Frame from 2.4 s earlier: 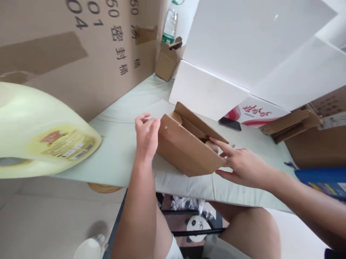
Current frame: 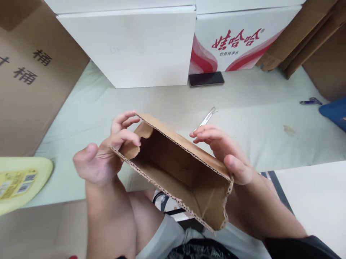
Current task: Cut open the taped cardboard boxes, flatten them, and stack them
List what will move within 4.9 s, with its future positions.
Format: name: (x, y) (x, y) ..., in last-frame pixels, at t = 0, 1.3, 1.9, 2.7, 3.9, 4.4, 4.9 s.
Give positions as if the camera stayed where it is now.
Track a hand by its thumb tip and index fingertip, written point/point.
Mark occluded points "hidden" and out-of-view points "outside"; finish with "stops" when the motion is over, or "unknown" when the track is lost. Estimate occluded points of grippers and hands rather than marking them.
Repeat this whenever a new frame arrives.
brown cardboard box with torn tape patch: (173, 171) (178, 146) (187, 146) (179, 141) (164, 129) (190, 123) (172, 136)
left hand: (93, 158)/(140, 148) (128, 126)/(115, 123) (121, 142)/(129, 116) (144, 148)/(126, 109) unknown
right hand: (225, 161)/(197, 141) (237, 130)/(227, 131) (229, 134)/(226, 140) (236, 148)/(217, 129) (202, 161)/(198, 128) (221, 143)/(214, 120) (199, 179)/(197, 134)

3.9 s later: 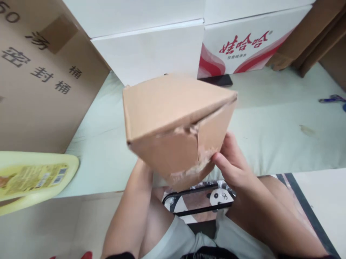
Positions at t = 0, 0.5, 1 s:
brown cardboard box with torn tape patch: (178, 126) (200, 122) (186, 131)
right hand: (214, 155)/(210, 124) (233, 139)/(224, 118) (211, 174)/(208, 131)

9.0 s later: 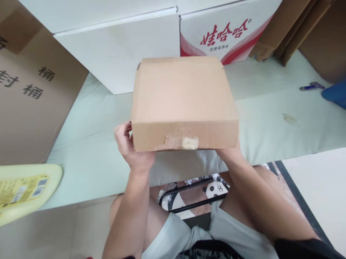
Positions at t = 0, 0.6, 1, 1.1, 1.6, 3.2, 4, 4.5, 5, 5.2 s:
brown cardboard box with torn tape patch: (184, 104) (192, 115) (196, 117) (195, 110) (183, 111) (305, 17) stops
small brown cardboard box with clear tape: hidden hidden hidden hidden hidden hidden (66, 49) (66, 49) (63, 55) (19, 56)
left hand: (154, 134)/(130, 124) (158, 140)/(155, 119) (162, 149)/(172, 133) (166, 153)/(175, 138) (153, 135)/(143, 122) (130, 125)/(126, 119) (119, 131)/(119, 123) (88, 138)/(91, 131) (70, 134)/(70, 132) (45, 144)/(47, 143)
right hand: (199, 138)/(214, 115) (218, 120)/(217, 113) (224, 122)/(215, 117) (233, 120)/(220, 118) (221, 121)/(221, 114) outside (182, 94)/(178, 91) (104, 101)/(99, 100) (38, 50)/(59, 55) (60, 84)/(65, 88)

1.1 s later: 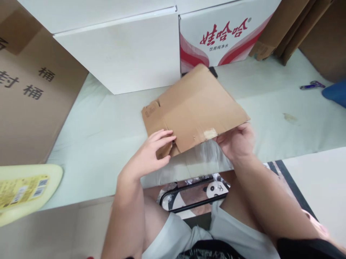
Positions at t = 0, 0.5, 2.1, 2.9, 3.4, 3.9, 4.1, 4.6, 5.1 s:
brown cardboard box with torn tape patch: (195, 110) (183, 111) (308, 17) stops
small brown cardboard box with clear tape: hidden hidden hidden (66, 49) (66, 49) (63, 56) (19, 57) (93, 185) (145, 132)
left hand: (166, 153)/(176, 138) (153, 135)/(143, 122) (130, 125)/(126, 119) (119, 131)/(119, 123) (88, 138)/(91, 131) (70, 134)/(70, 132) (45, 144)/(48, 143) (69, 140)/(71, 131) (96, 130)/(112, 121)
right hand: (233, 120)/(220, 117) (221, 121)/(221, 113) outside (181, 94)/(178, 91) (104, 101)/(99, 101) (38, 51)/(58, 55) (60, 84)/(65, 88) (115, 235)/(133, 230) (198, 138)/(177, 130)

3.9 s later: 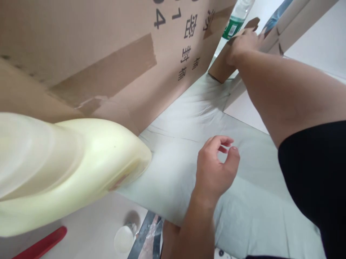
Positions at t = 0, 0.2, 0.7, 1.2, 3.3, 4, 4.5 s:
small brown cardboard box with clear tape: (230, 56) (232, 46) outside outside outside outside outside
left hand: (234, 148)/(234, 146) (222, 150)/(222, 148) (289, 184)/(270, 162) outside/(326, 185) (287, 174)/(264, 163) (341, 214)/(327, 191) outside
right hand: (215, 40)/(219, 51) (217, 80)/(212, 83) unknown

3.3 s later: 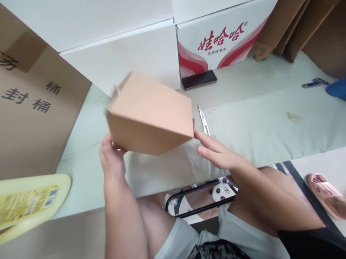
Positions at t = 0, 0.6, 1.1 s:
small brown cardboard box with clear tape: (151, 115) (177, 126) (169, 131)
left hand: (106, 139)/(125, 133) (147, 138)/(147, 127) (168, 148)/(170, 133)
right hand: (195, 150)/(177, 132) (195, 152)/(187, 144) (198, 153)/(189, 145)

